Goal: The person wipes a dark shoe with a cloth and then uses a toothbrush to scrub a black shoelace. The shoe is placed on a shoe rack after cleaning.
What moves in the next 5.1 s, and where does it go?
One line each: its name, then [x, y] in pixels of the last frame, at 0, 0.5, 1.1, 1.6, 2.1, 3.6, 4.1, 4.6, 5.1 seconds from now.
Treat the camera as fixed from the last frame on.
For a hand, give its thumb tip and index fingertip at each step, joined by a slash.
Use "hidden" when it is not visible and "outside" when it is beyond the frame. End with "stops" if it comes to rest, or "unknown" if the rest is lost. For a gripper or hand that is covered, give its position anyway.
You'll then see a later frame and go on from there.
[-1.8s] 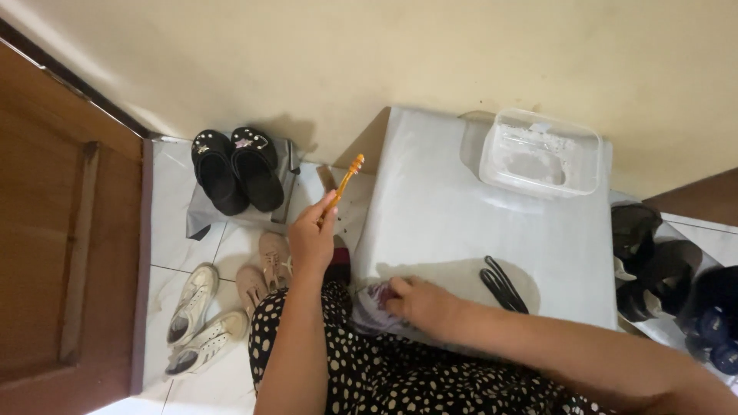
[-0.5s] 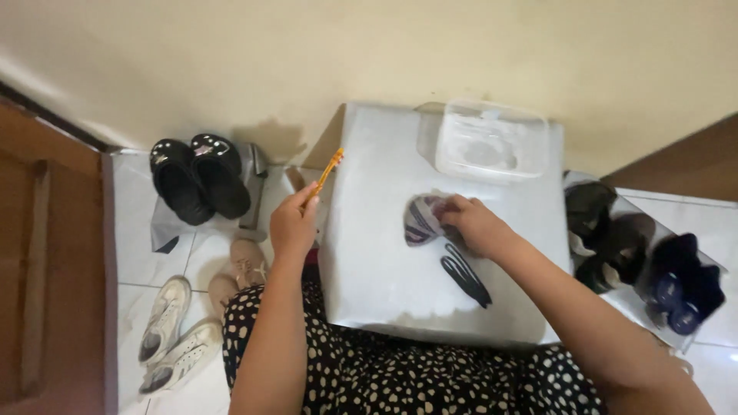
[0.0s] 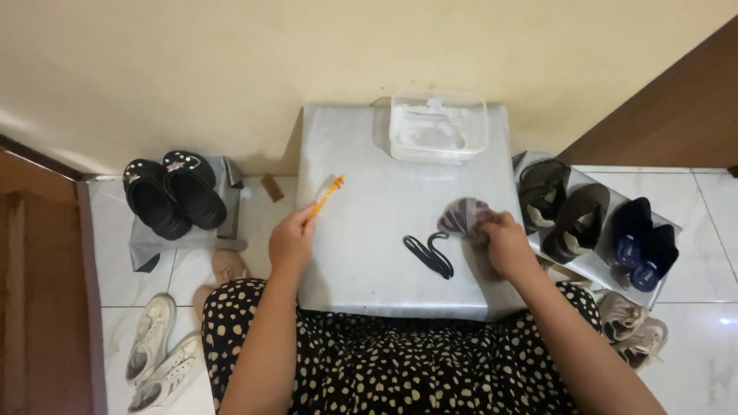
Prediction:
orange toothbrush: [325, 197] [355, 230] [340, 242] [406, 249] [401, 243] [372, 230] [398, 241] stops
plaid gray and pink cloth: [468, 220] [480, 199] stops
black shoelace: [430, 256] [432, 254] [377, 218] [407, 231] stops
left hand: [313, 220]/[314, 205] [337, 258]/[342, 238] [324, 270]/[327, 249] [384, 274]/[391, 253] [380, 265]/[391, 245] [357, 256]/[366, 234] [378, 263]/[389, 244] [377, 263]/[388, 245] [373, 259]/[384, 242]
right hand: [492, 238]/[478, 228] [435, 267]/[447, 251] [382, 225]/[378, 220] [424, 245]/[426, 243] stops

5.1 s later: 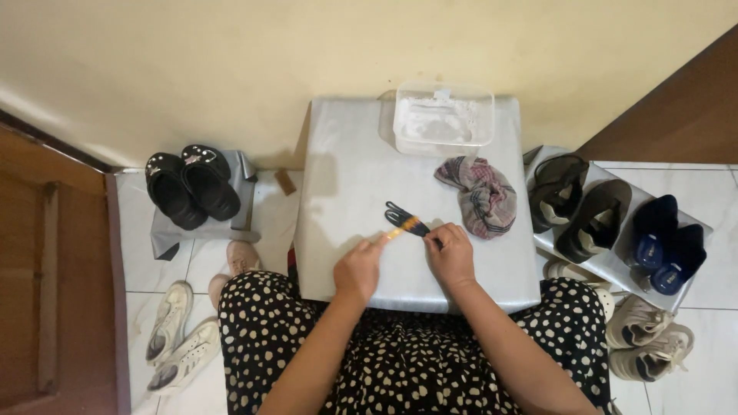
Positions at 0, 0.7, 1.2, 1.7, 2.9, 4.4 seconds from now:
orange toothbrush: [395, 233] [394, 228] [389, 228] [387, 228] [329, 200] [375, 214]
left hand: [373, 252]/[385, 235] [376, 249]/[387, 234] [374, 248]/[383, 233] [370, 245]/[381, 229] [324, 225]/[322, 209] [364, 240]/[374, 219]
right hand: [423, 240]/[428, 241] [425, 240]/[429, 241] [426, 240]/[430, 241] [425, 239]/[430, 240] [444, 223]/[445, 223] [428, 233]/[433, 226]

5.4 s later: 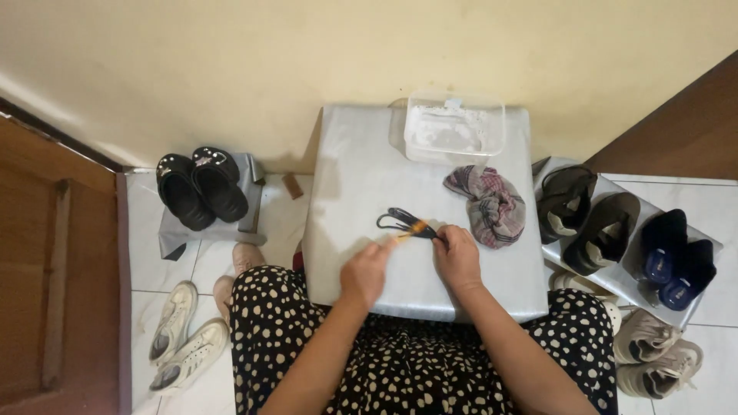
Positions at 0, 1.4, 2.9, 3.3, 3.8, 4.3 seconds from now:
orange toothbrush: [402, 237] [368, 220] [330, 198] [319, 192] stops
plaid gray and pink cloth: [490, 204] [490, 204] [490, 204] [479, 196] [370, 207] [323, 190]
black shoelace: [409, 224] [407, 224] [408, 251] [389, 253] stops
left hand: [382, 256]/[393, 240] [353, 237]/[357, 223] [319, 220]/[319, 206] [308, 215]/[310, 202] [311, 211]/[317, 197] [313, 211]/[317, 195]
right hand: [434, 243]/[439, 237] [436, 242]/[433, 240] [445, 286]/[443, 284] [483, 218]/[491, 189] [390, 231]/[372, 216] [349, 210]/[331, 190]

